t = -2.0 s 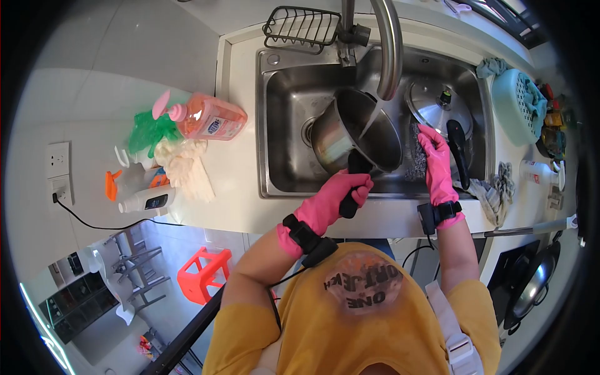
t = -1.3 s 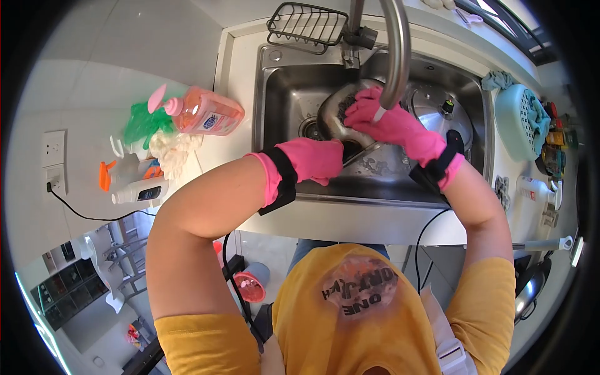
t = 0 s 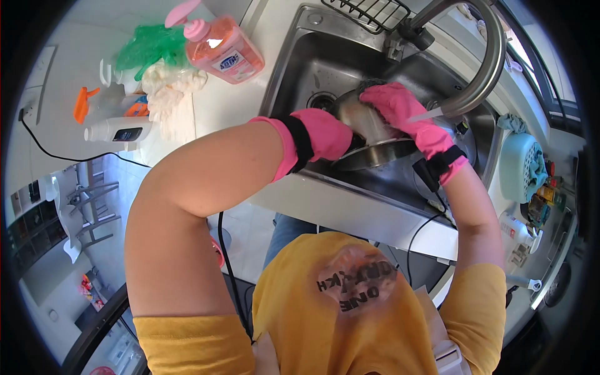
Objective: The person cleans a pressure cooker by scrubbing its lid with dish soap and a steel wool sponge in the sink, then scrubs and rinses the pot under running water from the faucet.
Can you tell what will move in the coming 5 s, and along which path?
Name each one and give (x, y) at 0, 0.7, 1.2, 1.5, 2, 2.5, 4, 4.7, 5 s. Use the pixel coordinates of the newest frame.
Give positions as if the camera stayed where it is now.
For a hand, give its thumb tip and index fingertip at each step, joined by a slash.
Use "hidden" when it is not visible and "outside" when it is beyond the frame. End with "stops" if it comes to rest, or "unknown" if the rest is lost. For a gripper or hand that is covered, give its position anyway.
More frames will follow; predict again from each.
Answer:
steel pressure cooker pot: (370, 128) (365, 134) (349, 111) (384, 132) (423, 160) (473, 167) (394, 118) (377, 129) (361, 113)
steel wool scrubber: (367, 92) (417, 162) (406, 165) stops
left hand: (339, 153)/(337, 152) (299, 157)/(297, 147) (308, 164)/(295, 159) (330, 193)/(319, 196) (334, 204)/(325, 213) (402, 145)/(391, 160) (327, 159)/(321, 128) (338, 203)/(350, 203) (341, 195)/(333, 196)
right hand: (378, 113)/(367, 107) (415, 152)/(413, 141) (407, 171)/(410, 155) (420, 137)/(408, 129) (484, 154)/(480, 158) (542, 200)/(541, 184) (454, 115)/(465, 108) (420, 124)/(425, 114) (403, 142)/(391, 127)

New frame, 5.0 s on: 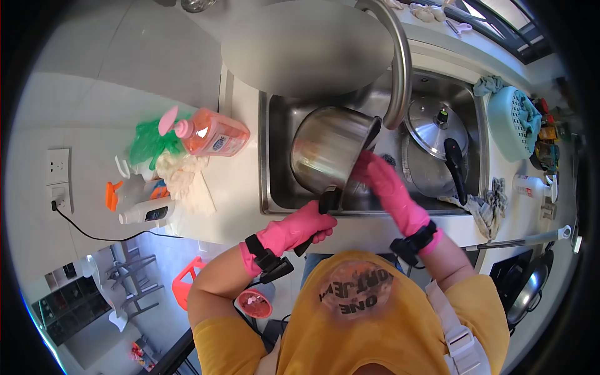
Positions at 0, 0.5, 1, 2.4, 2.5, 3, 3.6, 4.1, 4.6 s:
steel pressure cooker pot: (332, 150) (376, 151) (350, 158) (329, 187) (314, 193) (324, 194) (387, 203) (353, 183) (330, 182)
left hand: (337, 224)/(332, 226) (375, 190)/(384, 202) (348, 209)/(361, 205) (271, 259)/(272, 234) (256, 262)/(257, 237) (247, 252)/(251, 221) (304, 240)/(309, 210) (318, 271)/(333, 258) (332, 258)/(330, 241)
right hand: (374, 161)/(364, 150) (417, 147)/(393, 146) (393, 184)/(371, 194) (382, 171)/(363, 168) (358, 193)/(351, 178) (394, 165)/(371, 156) (464, 169)/(448, 158) (413, 124)/(392, 113) (388, 151)/(382, 140)

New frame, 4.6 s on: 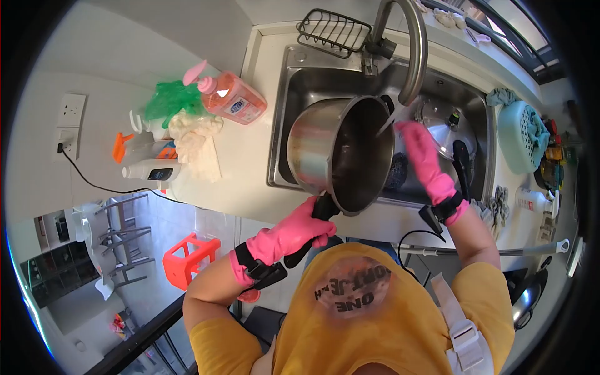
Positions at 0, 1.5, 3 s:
steel pressure cooker pot: (341, 153) (320, 148) (208, 191)
left hand: (335, 228)/(334, 213) (284, 223)/(280, 194) (267, 235)/(267, 224)
right hand: (399, 134)/(394, 124) (335, 145)/(325, 137) (199, 147)/(201, 133)

